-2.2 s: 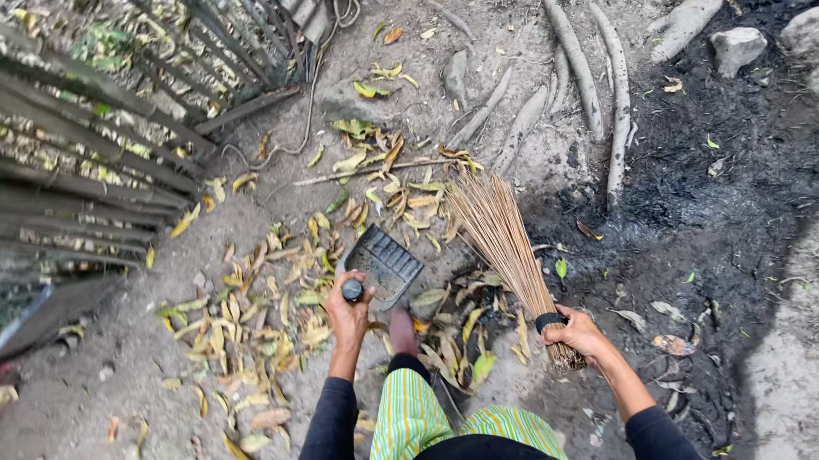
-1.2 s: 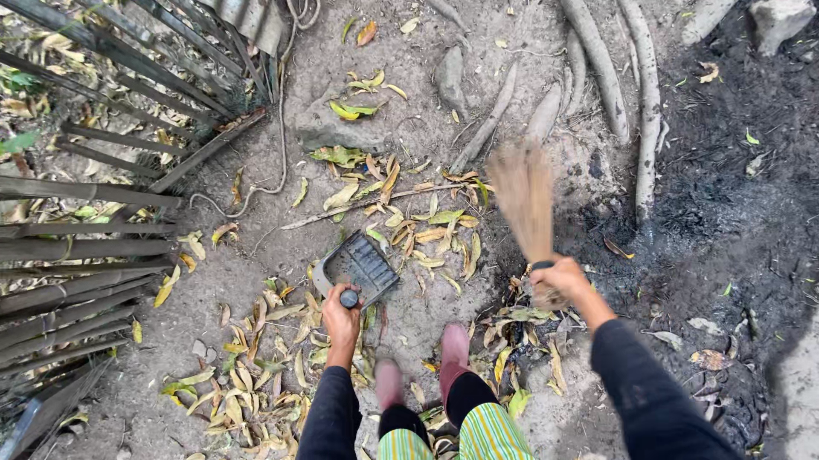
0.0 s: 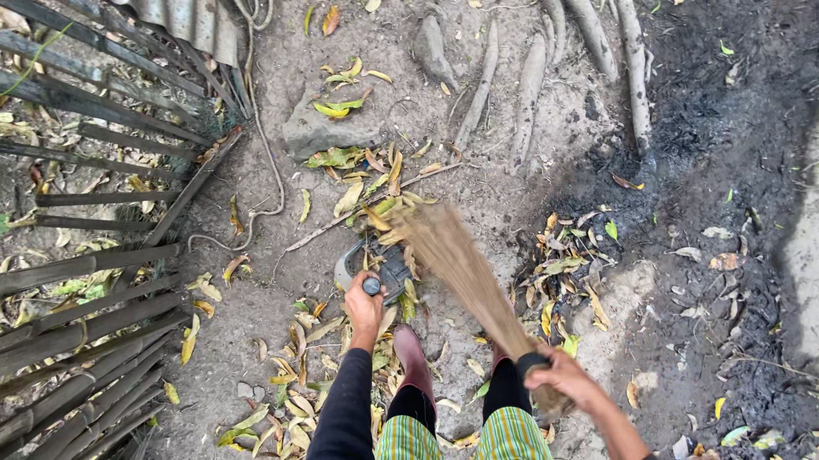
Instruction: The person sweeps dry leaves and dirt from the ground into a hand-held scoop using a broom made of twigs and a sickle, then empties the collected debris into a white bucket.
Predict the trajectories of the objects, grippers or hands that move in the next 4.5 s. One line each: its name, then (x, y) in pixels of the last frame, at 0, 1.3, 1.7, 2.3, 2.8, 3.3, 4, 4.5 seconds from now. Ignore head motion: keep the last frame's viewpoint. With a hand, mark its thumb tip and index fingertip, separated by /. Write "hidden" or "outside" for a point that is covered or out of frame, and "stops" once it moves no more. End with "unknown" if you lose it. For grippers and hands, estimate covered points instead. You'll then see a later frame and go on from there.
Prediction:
twig broom with black band: (476, 294) (472, 245) (476, 187) (404, 227) (456, 201) (413, 289) (396, 330) (400, 324)
gray long-handled dustpan: (376, 273) (349, 274) (343, 258) (330, 302) (332, 302) (323, 319) (322, 341) (328, 352)
pile of dry yellow leaves: (388, 217) (352, 236) (351, 226) (335, 258) (334, 262) (313, 282) (308, 320) (321, 328)
left hand: (381, 289)/(374, 280) (341, 295)/(329, 292) (350, 287)/(337, 284) (339, 323)/(328, 321) (345, 315)/(332, 313) (329, 325)/(316, 323) (324, 338)/(314, 333) (348, 361)/(334, 364)
right hand: (527, 382)/(528, 340) (547, 301)/(540, 267) (499, 244)/(507, 233) (452, 291)/(445, 260) (499, 248)/(495, 217) (501, 319)/(483, 281) (470, 370)/(457, 337) (484, 380)/(469, 328)

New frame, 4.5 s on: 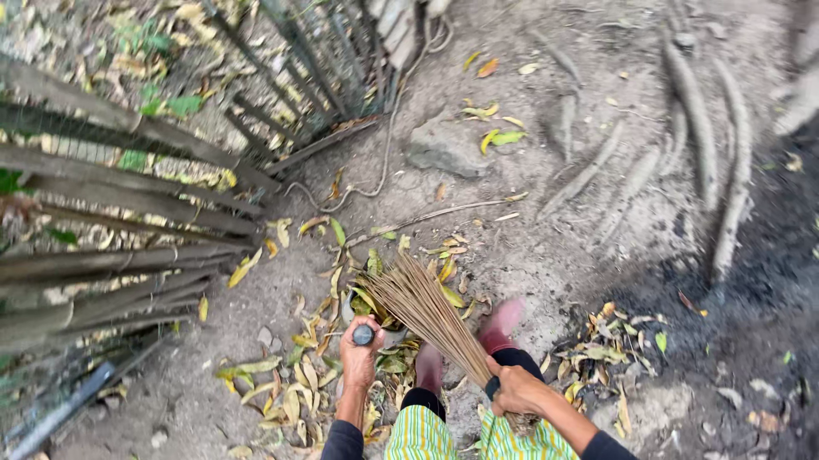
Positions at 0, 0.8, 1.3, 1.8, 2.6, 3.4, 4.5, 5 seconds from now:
twig broom with black band: (438, 326) outside outside outside outside outside outside outside
gray long-handled dustpan: (374, 317) (613, 417) outside outside outside outside outside outside
pile of dry yellow leaves: (376, 294) (628, 385) outside outside outside outside outside outside
left hand: (386, 333)/(375, 329) (597, 453)/(599, 444) outside outside outside outside outside outside
right hand: (500, 409)/(498, 358) outside outside outside outside outside outside outside

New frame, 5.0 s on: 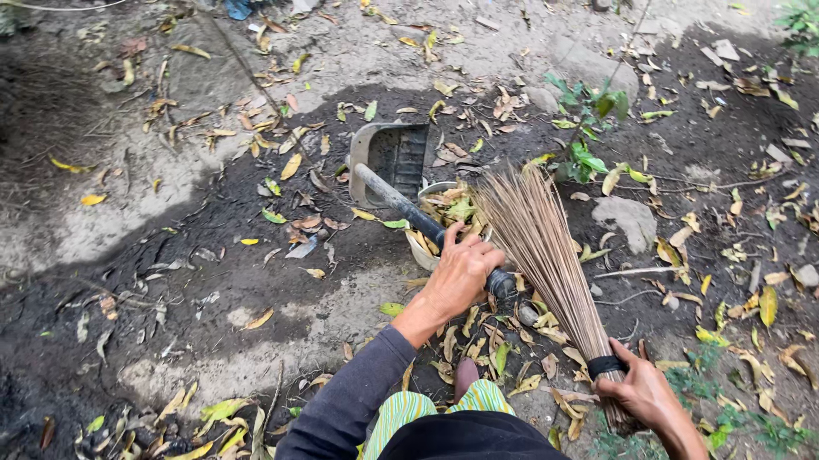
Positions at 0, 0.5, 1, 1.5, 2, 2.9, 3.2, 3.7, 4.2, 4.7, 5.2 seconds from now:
twig broom with black band: (557, 279) (481, 301) (358, 397) outside outside hidden hidden hidden hidden hidden hidden
gray long-handled dustpan: (392, 181) (293, 318) outside outside hidden hidden hidden hidden hidden hidden hidden
left hand: (482, 277)/(499, 262) (315, 348)/(311, 336) outside outside unknown
right hand: (597, 385)/(618, 342) (553, 402)/(556, 350) (457, 424)/(438, 385) outside outside outside unknown

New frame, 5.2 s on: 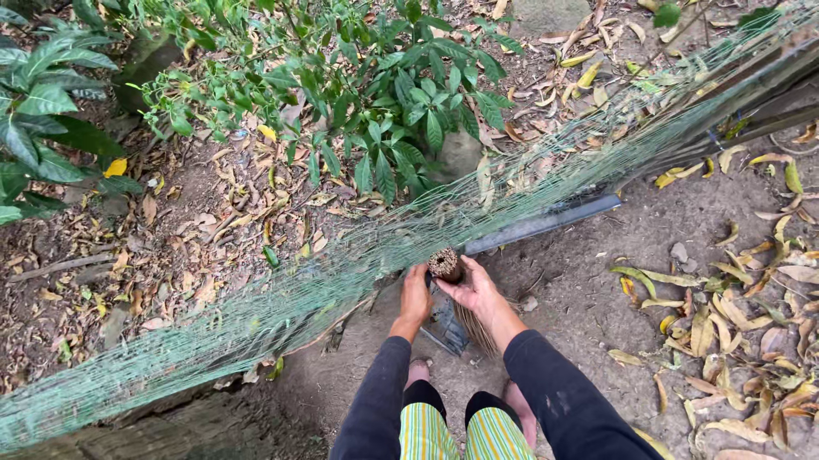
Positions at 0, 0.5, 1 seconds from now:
twig broom with black band: (467, 300) (515, 300) (515, 300)
gray long-handled dustpan: (444, 319) (508, 321) (508, 321)
left hand: (423, 285)/(427, 264) (471, 312)/(475, 288) (593, 346)/(612, 335)
right hand: (461, 254)/(448, 254) (545, 300)/(534, 300) (690, 422)/(678, 414)

